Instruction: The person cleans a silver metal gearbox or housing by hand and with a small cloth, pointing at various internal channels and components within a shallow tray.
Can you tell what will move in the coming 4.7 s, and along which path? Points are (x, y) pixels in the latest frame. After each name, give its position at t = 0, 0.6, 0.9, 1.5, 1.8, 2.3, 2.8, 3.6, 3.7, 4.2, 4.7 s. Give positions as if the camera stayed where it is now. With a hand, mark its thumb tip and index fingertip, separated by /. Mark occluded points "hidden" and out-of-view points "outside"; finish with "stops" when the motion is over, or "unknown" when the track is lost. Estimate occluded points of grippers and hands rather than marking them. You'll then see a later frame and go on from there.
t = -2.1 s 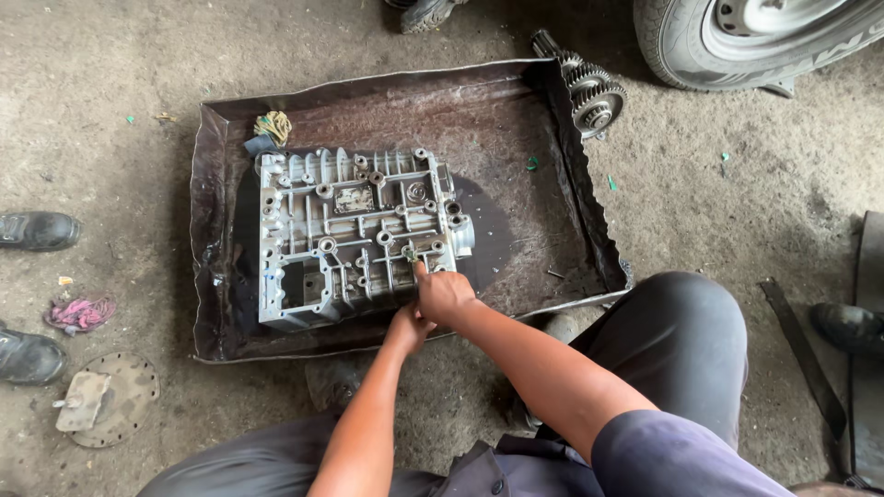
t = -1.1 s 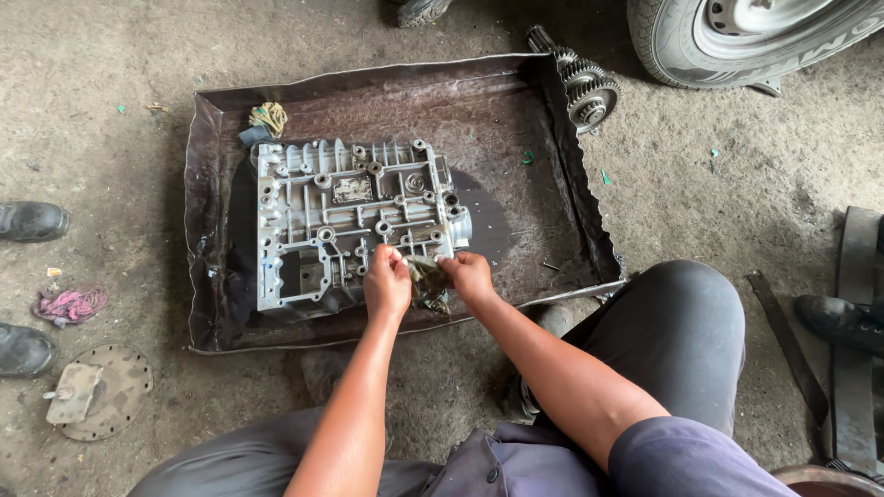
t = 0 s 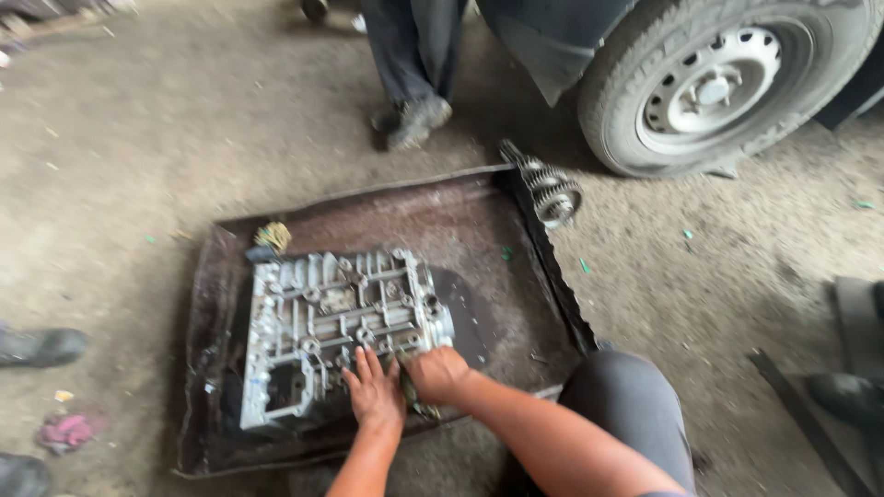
left hand: (392, 386)/(391, 356) (420, 382)/(402, 361) (414, 395)/(403, 359) (429, 390)/(395, 362) (415, 396)/(401, 368) (418, 407)/(390, 370) (410, 410)/(387, 363) (409, 423)/(383, 371) (411, 418)/(385, 369) (416, 417)/(387, 374) (395, 402)/(387, 367)

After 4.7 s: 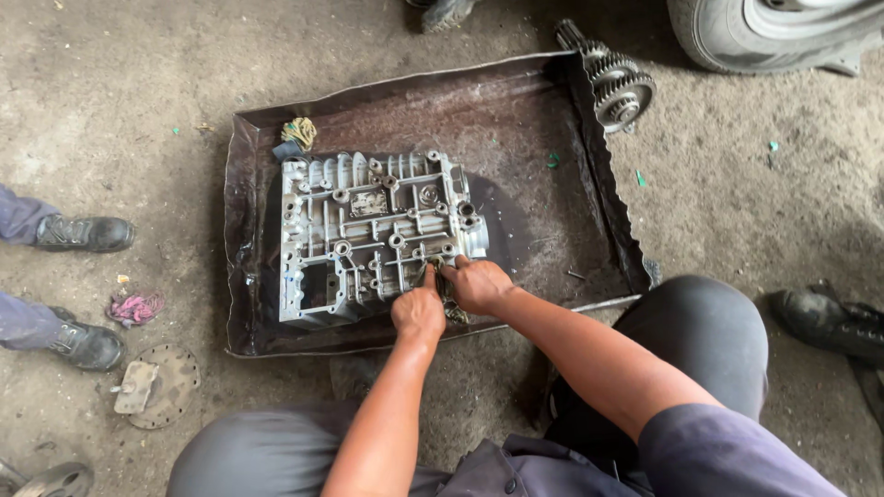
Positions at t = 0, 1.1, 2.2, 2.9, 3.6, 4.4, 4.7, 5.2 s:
left hand: (431, 297)/(424, 263) (459, 310)/(429, 274) (439, 318)/(419, 272) (442, 313)/(424, 268) (443, 310)/(427, 265) (438, 310)/(421, 267) (447, 312)/(425, 270) (447, 302)/(426, 261)
right hand: (460, 293)/(448, 274) (465, 288)/(451, 269) (469, 297)/(443, 263) (471, 314)/(448, 270) (469, 320)/(448, 271) (473, 315)/(459, 259) (471, 306)/(461, 252) (468, 313)/(464, 253)

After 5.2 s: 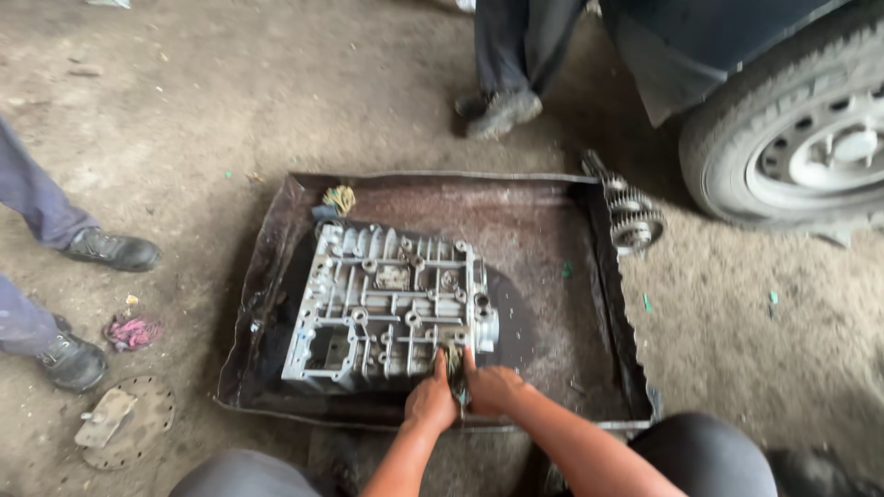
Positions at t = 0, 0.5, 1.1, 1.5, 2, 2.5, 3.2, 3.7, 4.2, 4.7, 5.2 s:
right hand: (471, 407)/(473, 345) (472, 402)/(469, 343) (448, 330)/(477, 274) (467, 398)/(460, 359) (465, 391)/(460, 362) (465, 387)/(460, 363) (512, 250)/(564, 184) (498, 261)/(542, 196) (556, 224)/(535, 225) (547, 237)/(532, 244) (484, 328)/(482, 330)

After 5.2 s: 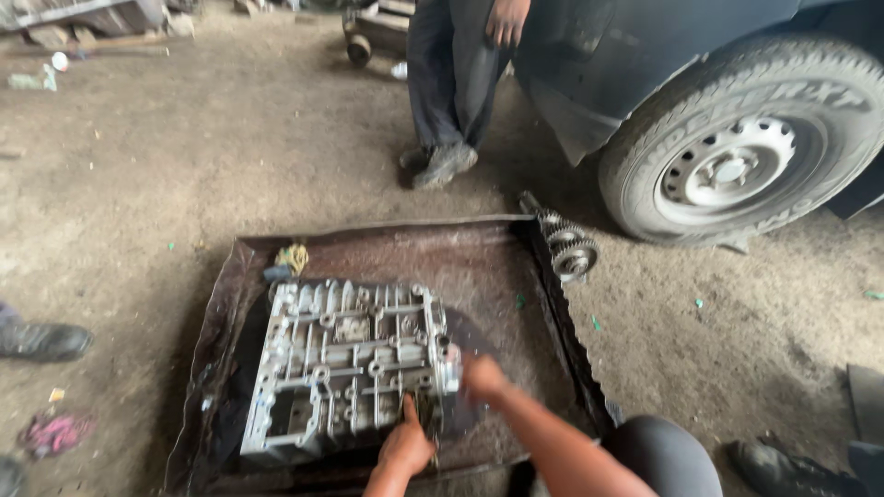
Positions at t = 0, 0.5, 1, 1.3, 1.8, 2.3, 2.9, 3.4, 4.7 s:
left hand: (432, 445)/(399, 395) (436, 442)/(401, 393) (440, 442)/(406, 393) (434, 446)/(403, 397) (432, 437)/(407, 394) (419, 426)/(411, 388) (418, 449)/(402, 396) (414, 452)/(404, 401) (436, 438)/(405, 400)
right hand: (455, 369)/(452, 372) (466, 295)/(461, 285) (500, 284)/(473, 285) (440, 365)/(429, 349) (438, 422)/(424, 382) (434, 440)/(426, 389) (442, 453)/(431, 391) (439, 449)/(431, 385) (447, 431)/(441, 387)

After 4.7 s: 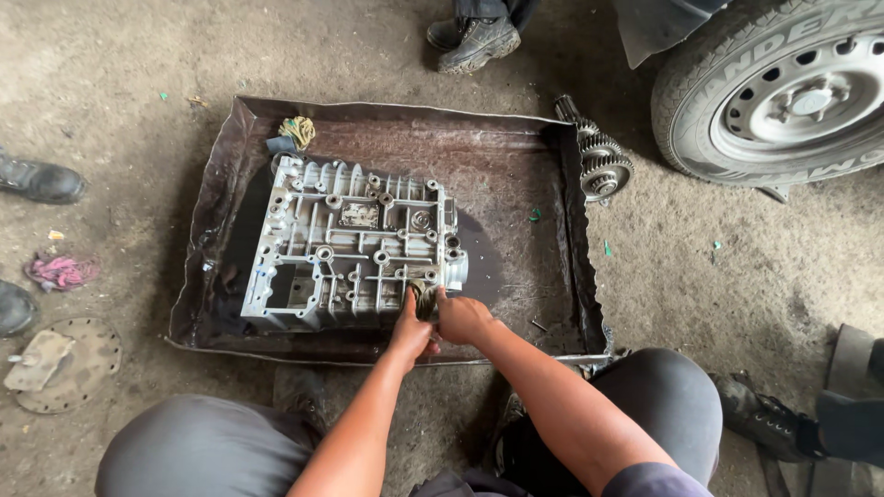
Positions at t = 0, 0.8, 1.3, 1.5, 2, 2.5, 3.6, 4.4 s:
left hand: (435, 330)/(407, 291) (424, 343)/(407, 295) (408, 322)/(407, 287) (412, 330)/(405, 288) (409, 330)/(406, 291) (412, 336)/(403, 291) (418, 331)/(404, 287) (421, 330)/(413, 286)
right hand: (445, 325)/(445, 285) (445, 326)/(445, 281) (446, 337)/(444, 287) (447, 339)/(444, 288) (444, 341)/(445, 287) (442, 344)/(443, 288) (452, 296)/(457, 246) (452, 321)/(447, 273)

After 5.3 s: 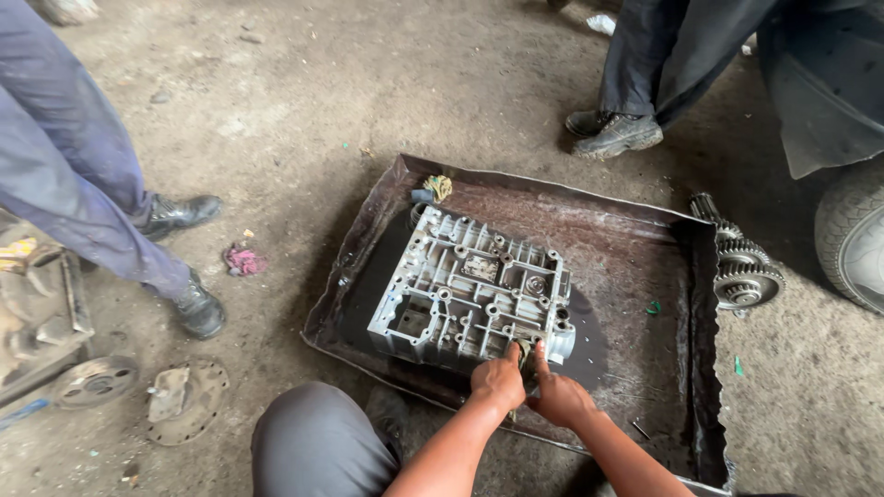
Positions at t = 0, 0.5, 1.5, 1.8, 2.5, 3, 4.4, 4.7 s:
left hand: (515, 388)/(510, 346) (509, 384)/(509, 342) (519, 392)/(504, 350) (506, 391)/(502, 342) (501, 397)/(501, 347) (494, 382)/(498, 343) (508, 399)/(502, 354) (502, 405)/(501, 354)
right hand: (529, 402)/(546, 340) (546, 361)/(552, 311) (537, 395)/(539, 346) (512, 404)/(535, 347) (517, 405)/(538, 344) (514, 415)/(532, 352) (520, 410)/(534, 349) (529, 404)/(537, 347)

